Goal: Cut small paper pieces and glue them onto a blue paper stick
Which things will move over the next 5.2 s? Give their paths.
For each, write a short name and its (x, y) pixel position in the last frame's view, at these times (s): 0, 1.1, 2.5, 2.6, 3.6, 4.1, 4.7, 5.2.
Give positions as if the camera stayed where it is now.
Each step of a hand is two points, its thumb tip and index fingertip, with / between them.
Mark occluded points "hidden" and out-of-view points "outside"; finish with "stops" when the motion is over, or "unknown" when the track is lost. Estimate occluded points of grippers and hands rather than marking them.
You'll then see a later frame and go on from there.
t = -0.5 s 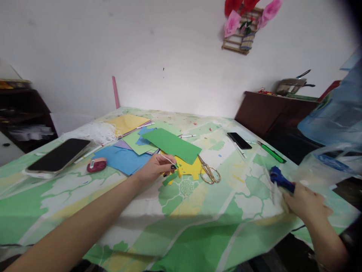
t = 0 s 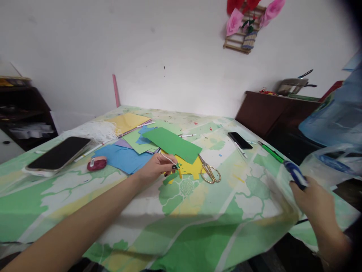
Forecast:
blue hot glue gun: (295, 175) (219, 174) (207, 177) stops
right hand: (285, 180)/(291, 183) (208, 179)/(204, 179) (201, 187)/(204, 201) stops

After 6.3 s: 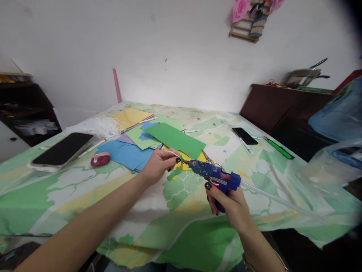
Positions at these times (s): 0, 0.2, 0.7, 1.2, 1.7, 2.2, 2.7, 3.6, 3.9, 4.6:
blue hot glue gun: (214, 175) (215, 174) (249, 162) (255, 174) (257, 177) stops
thin paper stick with small green and yellow pieces: (180, 159) (179, 159) (178, 157) (178, 158) (181, 161) (182, 165) (184, 165) (185, 166) stops
left hand: (180, 160)/(179, 163) (179, 159)/(179, 161) (179, 157)/(178, 160) (179, 159)/(179, 161) (181, 162)/(181, 164) (183, 163)/(183, 164) (184, 163)/(183, 163) (184, 166)/(184, 165) (185, 167)/(185, 167) (186, 170)/(186, 166)
right hand: (206, 184)/(212, 201) (208, 184)/(211, 198) (237, 172)/(240, 171) (251, 175)/(258, 172) (178, 170)/(186, 159) (184, 172)/(185, 163) (186, 168)/(187, 165) (187, 167)/(188, 167) stops

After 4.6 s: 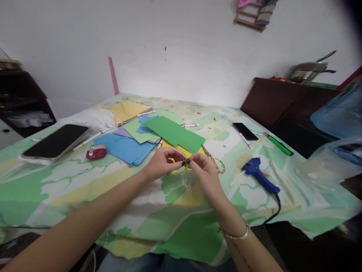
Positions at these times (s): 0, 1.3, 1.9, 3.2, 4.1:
blue hot glue gun: (257, 172) (257, 172) (257, 172) (266, 166) (226, 193)
right hand: (189, 161)/(189, 162) (188, 173)/(184, 169) (198, 166)/(197, 167) (256, 177)/(252, 171) (220, 205)/(217, 209)

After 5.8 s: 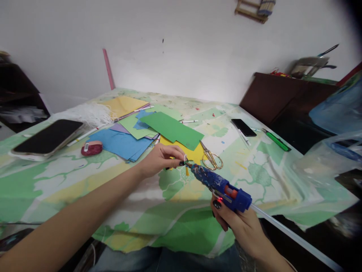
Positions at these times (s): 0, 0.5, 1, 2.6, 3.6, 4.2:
blue hot glue gun: (221, 189) (221, 189) (221, 190) (228, 191) (279, 159) (270, 171)
thin paper stick with small green and yellow pieces: (186, 162) (186, 162) (186, 161) (185, 159) (183, 154) (183, 156)
left hand: (183, 164)/(185, 161) (184, 163)/(184, 161) (184, 163)/(184, 160) (183, 160)/(183, 158) (181, 154)/(182, 152) (183, 157)/(182, 155)
right hand: (216, 202)/(216, 204) (216, 201)/(217, 208) (215, 201)/(216, 211) (222, 204)/(220, 207) (268, 168)/(283, 168) (208, 164)/(205, 158)

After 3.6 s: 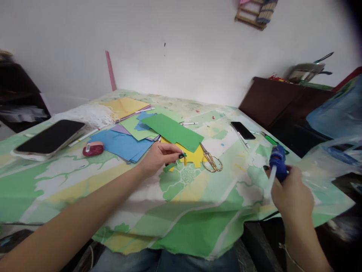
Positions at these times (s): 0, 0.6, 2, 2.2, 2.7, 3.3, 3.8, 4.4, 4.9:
blue hot glue gun: (278, 162) (268, 174) stops
right hand: (267, 170)/(281, 171) (208, 166)/(206, 160) (189, 160)/(188, 160) (189, 159)/(188, 160) (188, 160)/(187, 160) (189, 160)/(188, 159) (189, 157)/(191, 157) (188, 159)/(187, 159) (188, 159)/(185, 160)

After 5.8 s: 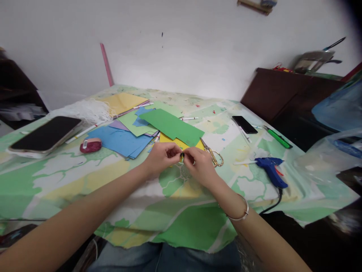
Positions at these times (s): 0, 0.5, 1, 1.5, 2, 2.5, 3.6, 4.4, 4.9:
left hand: (181, 156)/(181, 156) (181, 158)/(182, 156) (181, 157)/(182, 156) (179, 158)/(181, 157) (180, 160)/(181, 158) (179, 160)/(181, 159) (184, 154)/(181, 151) (182, 152)/(187, 151) (182, 152)/(186, 150)
right hand: (186, 156)/(182, 157) (187, 157)/(183, 159) (186, 157)/(183, 159) (187, 158)/(186, 162) (187, 159)/(185, 162) (186, 159)/(186, 164) (189, 153)/(186, 154) (188, 153)/(185, 151) (188, 152)/(184, 149)

